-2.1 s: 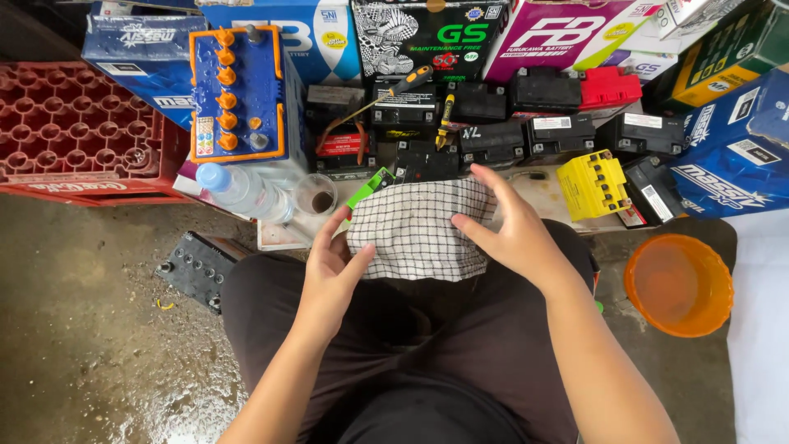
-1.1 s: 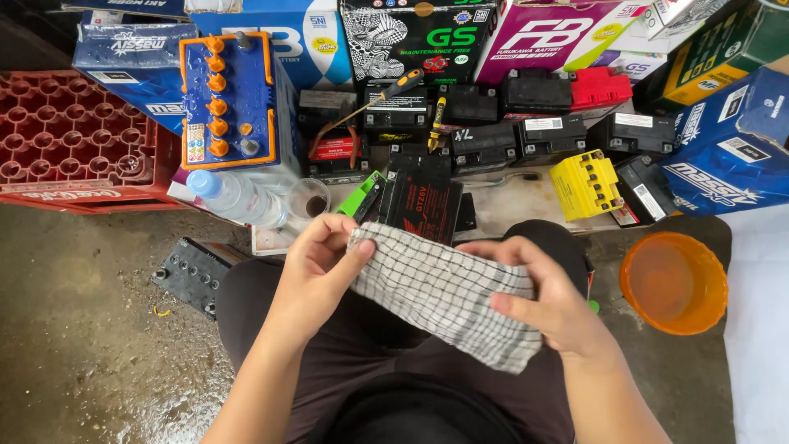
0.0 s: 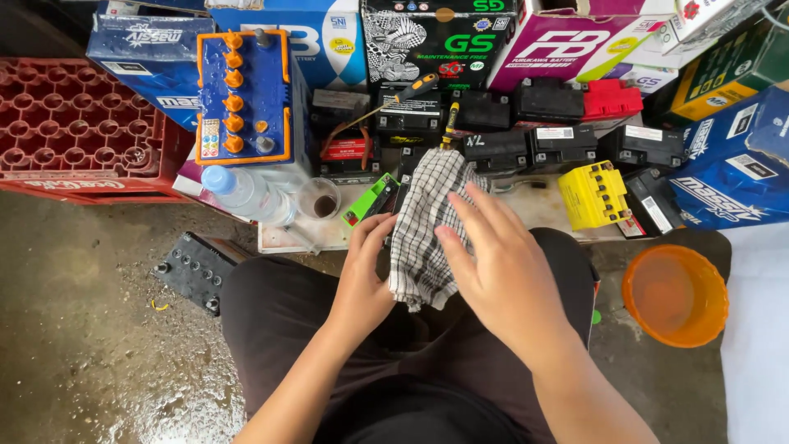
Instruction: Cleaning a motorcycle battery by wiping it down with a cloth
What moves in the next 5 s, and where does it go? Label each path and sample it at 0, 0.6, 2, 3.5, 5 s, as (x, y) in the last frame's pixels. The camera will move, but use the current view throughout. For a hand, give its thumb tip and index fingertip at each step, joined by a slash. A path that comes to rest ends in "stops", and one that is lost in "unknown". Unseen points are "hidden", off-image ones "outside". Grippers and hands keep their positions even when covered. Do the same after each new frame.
white checkered cloth: (432, 227) (435, 227) (443, 221) (441, 214) (436, 225)
left hand: (411, 266)/(399, 218) (397, 262)/(393, 224) (402, 281)/(369, 236) (408, 274)/(381, 226) (407, 276)/(360, 229)
right hand: (442, 236)/(452, 196) (393, 248)/(414, 195) (410, 258)/(426, 208) (389, 246)/(415, 188) (392, 189)/(397, 161)

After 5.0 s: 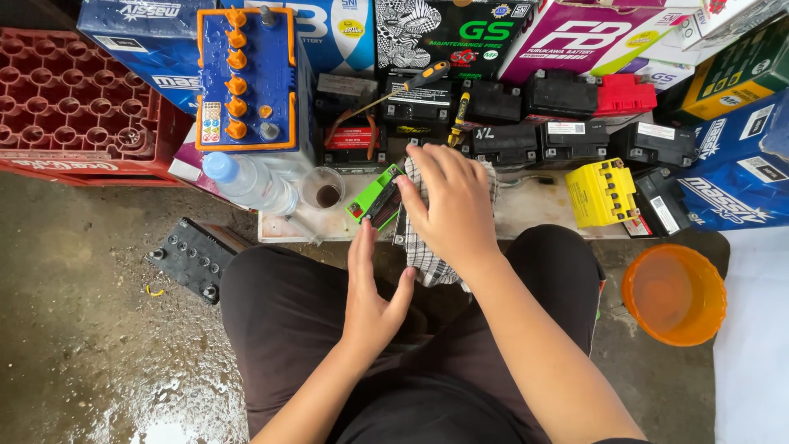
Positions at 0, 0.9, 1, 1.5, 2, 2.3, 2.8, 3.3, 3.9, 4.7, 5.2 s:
black motorcycle battery with red print: (404, 224) (404, 224) (404, 224) (404, 224) (429, 197) (413, 223) (413, 223) (412, 228) (410, 228) (433, 199) (429, 199)
left hand: (412, 271)/(366, 222) (415, 209)/(369, 155) (415, 208)/(367, 152) (411, 269)/(372, 228) (433, 277)/(389, 228) (418, 281)/(392, 231) (418, 279)/(390, 233) (424, 279)/(393, 230) stops
right hand: (400, 181)/(406, 152) (419, 230)/(431, 183) (412, 212)/(425, 167) (413, 223)/(418, 183) (401, 254)/(396, 216) (424, 236)/(421, 198) (421, 220)/(422, 183) (408, 219)/(408, 182) (405, 221)/(405, 184) (420, 263)/(413, 224) (415, 265)/(408, 227)

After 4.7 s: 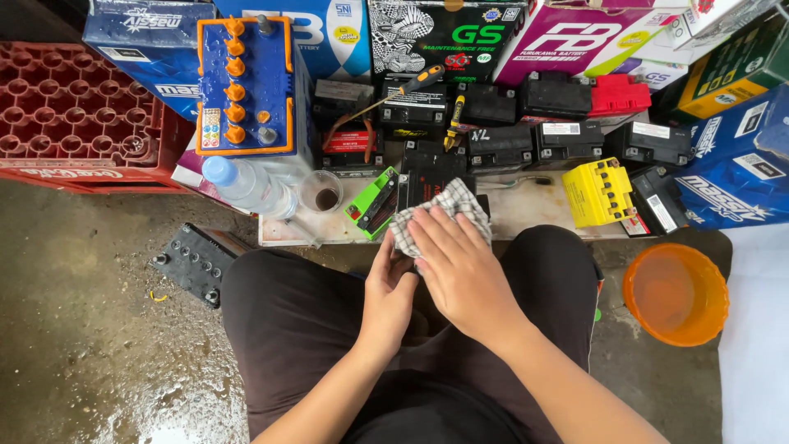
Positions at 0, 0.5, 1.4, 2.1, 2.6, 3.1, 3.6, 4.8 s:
white checkered cloth: (441, 220) (439, 221) (440, 218) (437, 246) (457, 200) (620, 237) (593, 255) (437, 192)
black motorcycle battery with red print: (425, 197) (423, 198) (413, 210) (409, 209) (421, 205) (437, 207) (447, 213) (425, 225)
left hand: (413, 278)/(389, 228) (414, 277)/(388, 226) (415, 277)/(389, 232) (409, 230)/(391, 225) (403, 218)/(392, 215) (418, 231)/(379, 209) (436, 252)/(419, 171) (436, 259)/(408, 197)
right hand: (414, 261)/(407, 223) (409, 263)/(402, 225) (423, 195)/(425, 163) (411, 166)/(424, 168) (511, 118)/(498, 122) (771, 207)/(710, 198) (712, 227)/(658, 214) (436, 213)/(432, 166)

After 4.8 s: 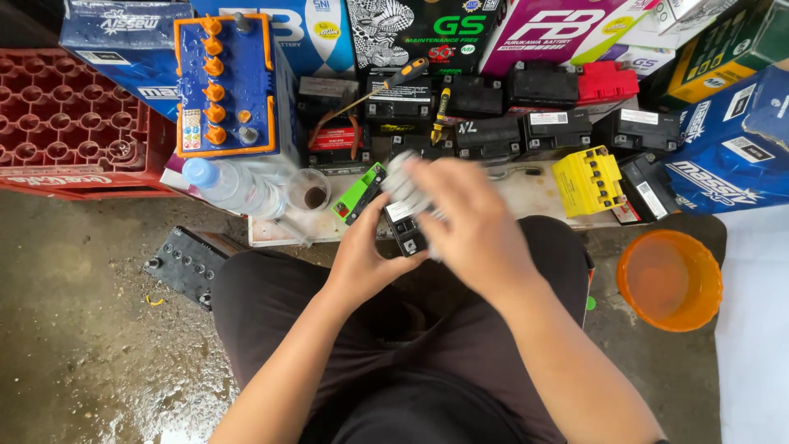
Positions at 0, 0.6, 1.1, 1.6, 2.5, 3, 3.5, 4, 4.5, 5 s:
white checkered cloth: (417, 191) (394, 209) (419, 190) (476, 222) (452, 242) (413, 276) (428, 268) (476, 289) (483, 250) (504, 223)
black motorcycle battery with red print: (409, 224) (408, 233) (411, 227) (430, 216) (383, 219) (367, 277) (376, 275) (374, 250) (418, 257) (453, 199)
left hand: (421, 258)/(391, 196) (422, 258)/(398, 208) (423, 261)/(395, 192) (428, 258)/(399, 186) (351, 208)/(371, 188) (331, 254)/(374, 212) (341, 241)/(386, 235) (309, 225)/(348, 213) (403, 256)/(396, 201) (453, 191)/(410, 150)
right hand: (418, 212)/(410, 165) (411, 219)/(388, 197) (434, 203)/(415, 182) (470, 198)/(466, 184) (450, 233)/(449, 215) (430, 290)/(412, 248) (427, 259)/(424, 221) (501, 264)/(496, 242) (419, 309)/(457, 233) (445, 228)/(489, 195)

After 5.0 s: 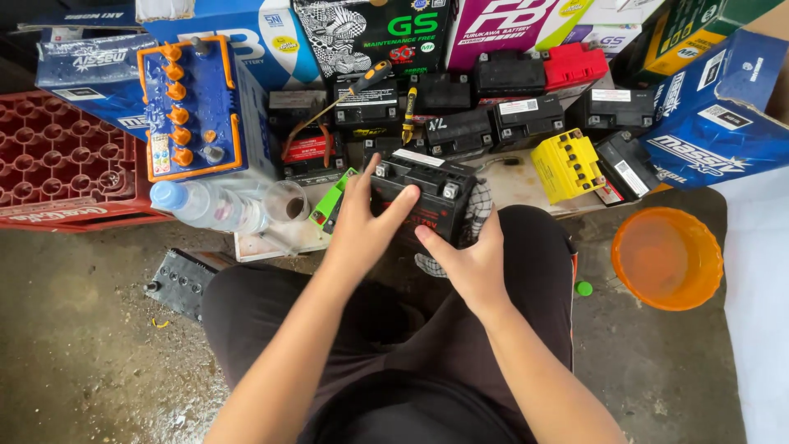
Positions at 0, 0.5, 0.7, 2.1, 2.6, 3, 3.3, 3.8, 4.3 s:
white checkered cloth: (471, 220) (423, 246) (406, 235) (350, 273) (338, 287) (390, 229) (353, 281) (343, 292) (349, 226)
black motorcycle battery with red print: (419, 200) (387, 224) (362, 251) (356, 286) (374, 272) (354, 293) (372, 275) (379, 272) (360, 304)
left hand: (415, 192)/(375, 156) (388, 226)/(351, 173) (321, 245)/(364, 179) (315, 286)/(370, 223) (321, 277)/(362, 245) (308, 288)/(362, 243) (305, 291)/(362, 247) (305, 285)/(357, 243) (305, 286)/(365, 245)
right hand: (412, 230)/(455, 193) (384, 279)/(423, 224) (403, 250)/(408, 231) (339, 310)/(331, 254) (324, 333)/(307, 280) (390, 264)/(393, 208) (324, 323)/(312, 263) (312, 353)/(303, 274) (365, 263)/(345, 216)

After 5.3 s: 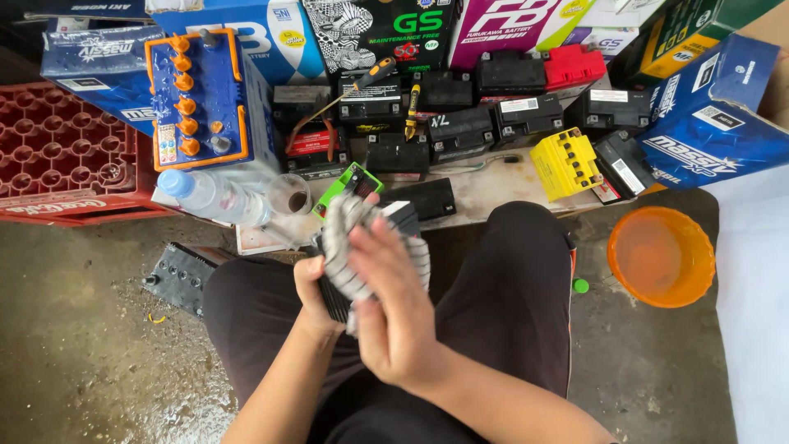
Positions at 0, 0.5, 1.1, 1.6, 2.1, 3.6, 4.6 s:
white checkered cloth: (365, 253) (382, 242) (356, 281) (363, 260) (403, 239) (400, 255) (404, 242)
black motorcycle battery with red print: (360, 265) (354, 266) (361, 243) (354, 256) (357, 261) (373, 243) (380, 230)
left hand: (318, 263)/(370, 190) (318, 254)/(371, 189) (305, 253)/(361, 184) (298, 243)/(368, 220) (307, 261)/(362, 188) (323, 221)/(394, 182) (344, 233)/(384, 162)
right hand: (364, 296)/(349, 251) (375, 269)/(377, 231) (357, 308)/(346, 277) (366, 275)/(361, 247) (404, 236)/(405, 209) (400, 264)/(402, 241) (403, 258)/(405, 233)

